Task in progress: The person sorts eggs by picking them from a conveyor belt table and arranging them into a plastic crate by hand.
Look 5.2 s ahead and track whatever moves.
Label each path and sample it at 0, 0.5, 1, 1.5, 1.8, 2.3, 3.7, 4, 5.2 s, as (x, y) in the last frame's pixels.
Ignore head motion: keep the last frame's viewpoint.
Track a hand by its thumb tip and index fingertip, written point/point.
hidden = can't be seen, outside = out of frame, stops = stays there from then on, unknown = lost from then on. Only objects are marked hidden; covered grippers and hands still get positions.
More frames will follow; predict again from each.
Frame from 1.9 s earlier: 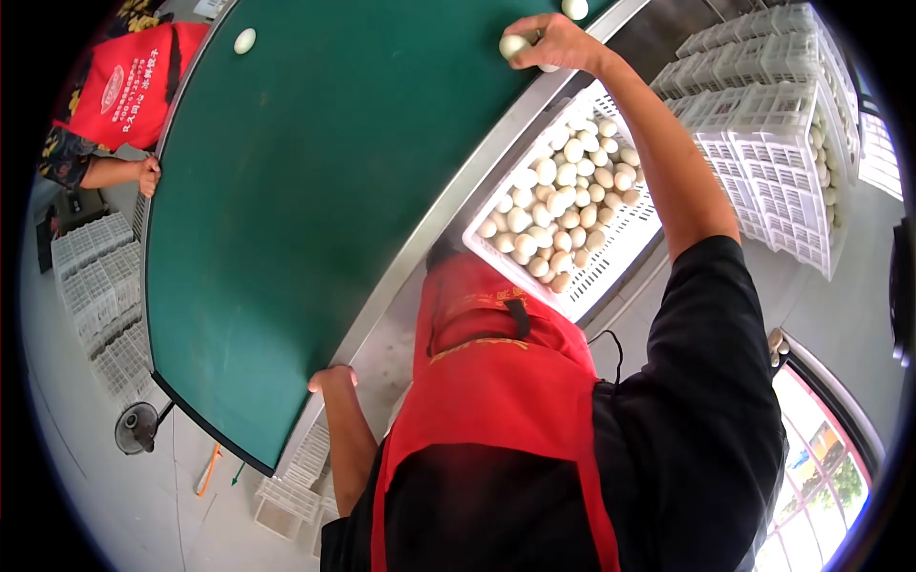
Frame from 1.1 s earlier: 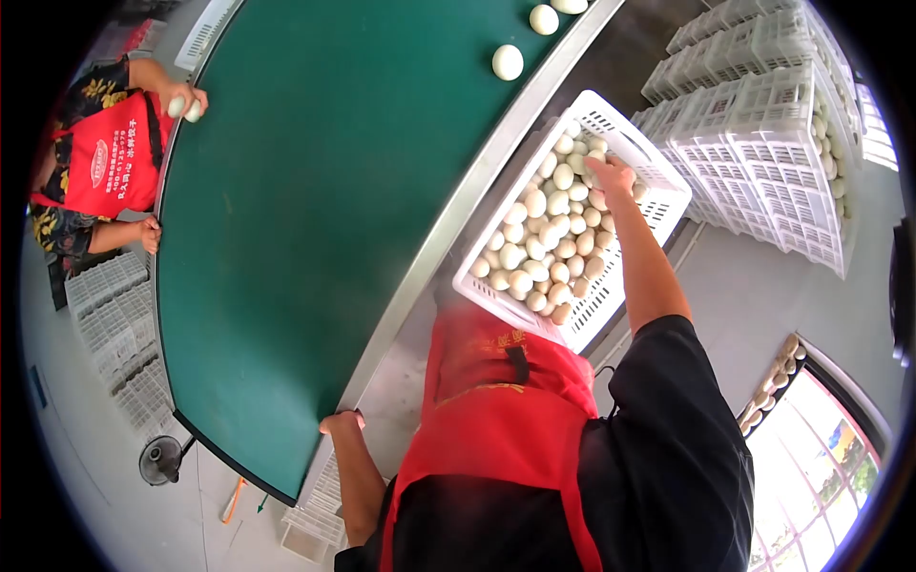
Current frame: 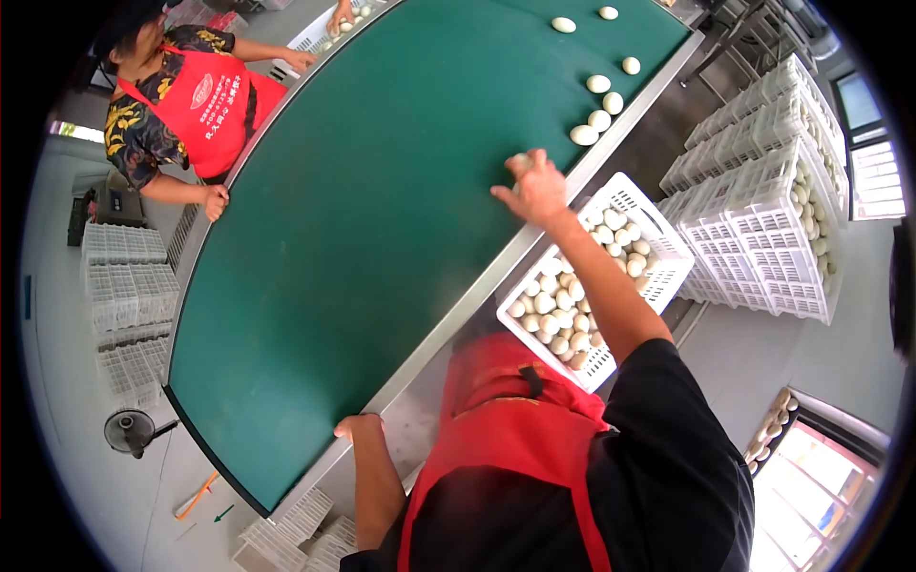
pale egg: (518, 187) (501, 189) (552, 191) (616, 286) hidden hidden hidden hidden hidden
pale egg: (584, 134) (584, 134) (558, 175) hidden hidden hidden hidden hidden hidden
pale egg: (598, 84) (598, 84) (598, 84) (598, 84) (598, 84) (522, 159) (625, 246) hidden hidden
pale egg: (631, 66) (631, 66) (631, 66) (631, 66) (631, 66) (631, 66) (631, 66) (631, 66) (510, 219)
pale egg: hidden hidden hidden hidden hidden (577, 142) (577, 142) (577, 142) (528, 195)
right hand: (501, 187)/(513, 164) (501, 201)/(499, 175) (549, 197)/(536, 172) (609, 297)/(614, 279) (625, 270)/(628, 257) (514, 171)/(522, 139) (617, 259)/(630, 246) (562, 216)/(567, 195) (511, 233)/(515, 207)

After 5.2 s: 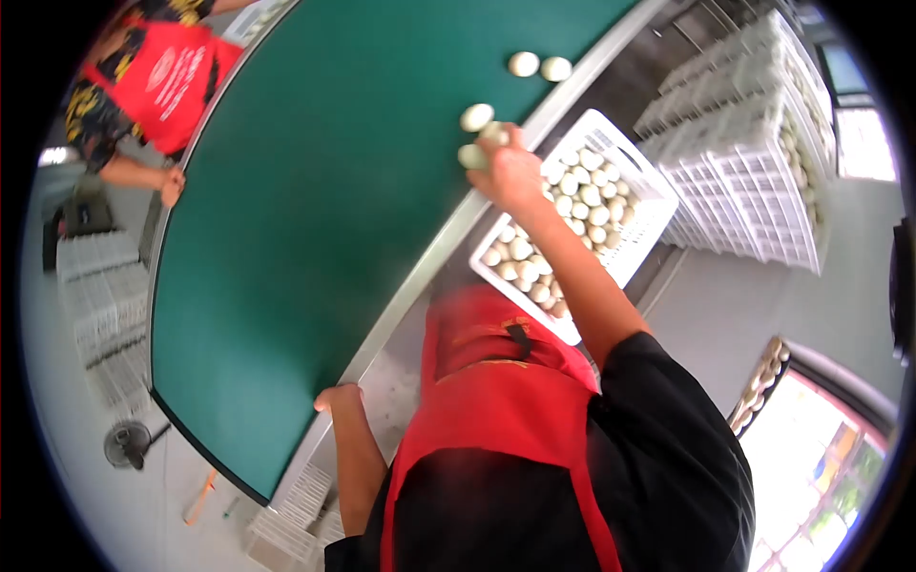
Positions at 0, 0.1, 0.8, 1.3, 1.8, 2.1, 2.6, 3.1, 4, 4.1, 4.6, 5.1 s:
pale egg: (472, 156) (485, 156) (585, 241) hidden hidden hidden hidden hidden hidden hidden hidden hidden
pale egg: (477, 117) (477, 117) (477, 117) (443, 203) hidden hidden hidden hidden hidden hidden hidden hidden
pale egg: (557, 69) (557, 69) (557, 69) (557, 69) (464, 150) (464, 151) (424, 176) hidden hidden hidden hidden hidden
pale egg: (524, 64) (524, 64) (524, 64) (524, 64) (524, 64) (524, 64) (424, 202) (571, 191) hidden hidden hidden hidden
pale egg: hidden hidden hidden hidden (610, 11) (610, 11) (610, 11) (610, 11) (610, 11) (610, 11) (610, 11) (479, 69)
right hand: (476, 174)/(479, 147) (477, 175)/(480, 151) (571, 255)/(582, 238) (456, 226)/(449, 199) (472, 160)/(481, 138) (468, 167)/(481, 144) (427, 220)/(399, 207) (550, 230)/(540, 196) (602, 234)/(605, 227) (600, 233)/(603, 227) (564, 66)/(586, 56) (488, 100)/(478, 79)

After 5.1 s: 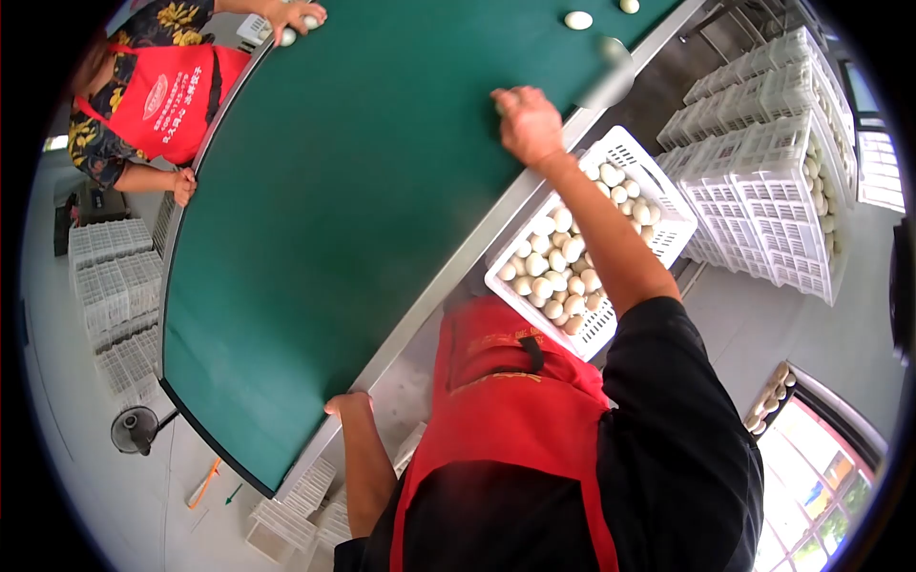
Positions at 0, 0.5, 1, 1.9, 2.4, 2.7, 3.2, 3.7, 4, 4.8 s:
pale egg: (502, 106) (525, 121) (553, 82) (593, 198) hidden hidden hidden hidden hidden hidden
pale egg: (578, 20) (578, 20) (569, 68) hidden hidden hidden hidden hidden hidden hidden
pale egg: (613, 50) (613, 50) (613, 50) (613, 50) (613, 50) (520, 138) (595, 206) hidden hidden hidden
pale egg: (628, 4) (628, 4) (628, 4) (628, 4) (568, 70) (527, 121) hidden hidden hidden hidden
left hand: (329, 406)/(342, 399) (334, 407)/(340, 398) (335, 407)/(341, 397) (330, 406)/(335, 398) (332, 407)/(338, 396) (333, 409)/(341, 400) (331, 408)/(338, 401) (328, 406)/(333, 398) (327, 406)/(337, 397) (319, 426)/(337, 422)
right hand: (510, 116)/(501, 94) (495, 135)/(511, 111) (537, 85)/(548, 68) (579, 201)/(586, 182) (546, 72)/(570, 64) (507, 146)/(520, 115) (578, 224)/(570, 203) (585, 308)/(584, 292) (580, 315)/(578, 299) (591, 244)/(596, 233)

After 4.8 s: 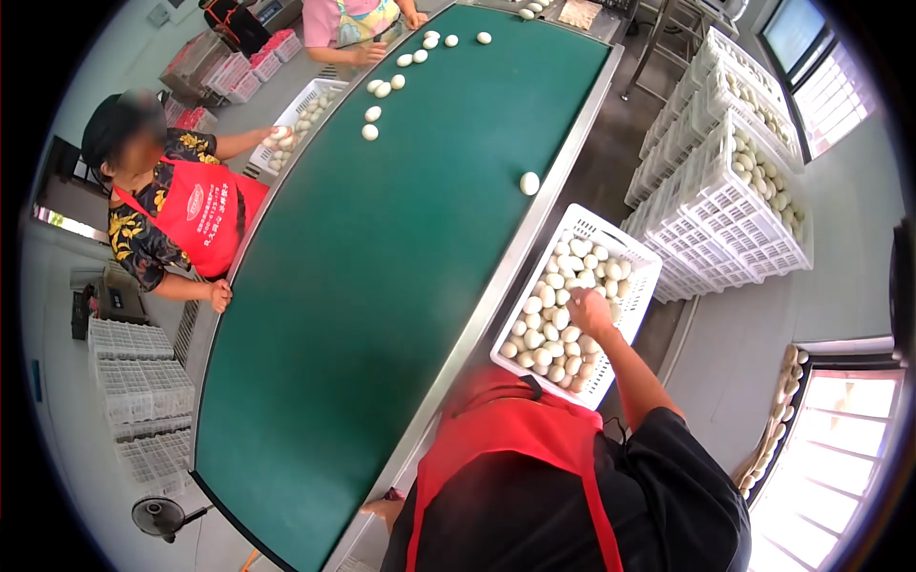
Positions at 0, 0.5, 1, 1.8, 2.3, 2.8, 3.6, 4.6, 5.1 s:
pale egg: (530, 183) (518, 218) (504, 260) (593, 336) hidden hidden hidden hidden hidden
left hand: (359, 508)/(375, 505) (363, 507)/(366, 499) (361, 497)/(369, 496) (367, 497)/(372, 499) (359, 512)/(361, 505) (366, 517)/(366, 508) (365, 479)/(372, 485) (374, 478)/(375, 485) (377, 493)/(376, 499)
right hand: (570, 305)/(572, 296) (505, 212)/(510, 192) (498, 270)/(496, 251) (589, 343)/(596, 331) (549, 342)/(555, 326) (540, 345)/(543, 344) (477, 311)/(490, 325) (473, 329)/(481, 334) (479, 323)/(487, 331)

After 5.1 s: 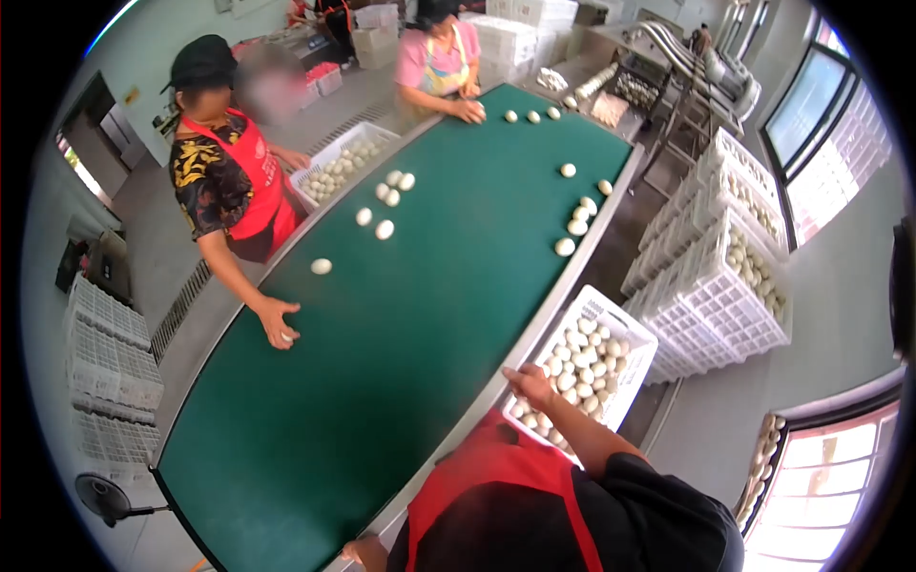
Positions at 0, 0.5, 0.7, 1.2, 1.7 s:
right hand: (504, 372)/(509, 381) (506, 372)/(510, 380) (506, 370)/(511, 380) (535, 321)/(545, 332) (530, 281)/(544, 272)

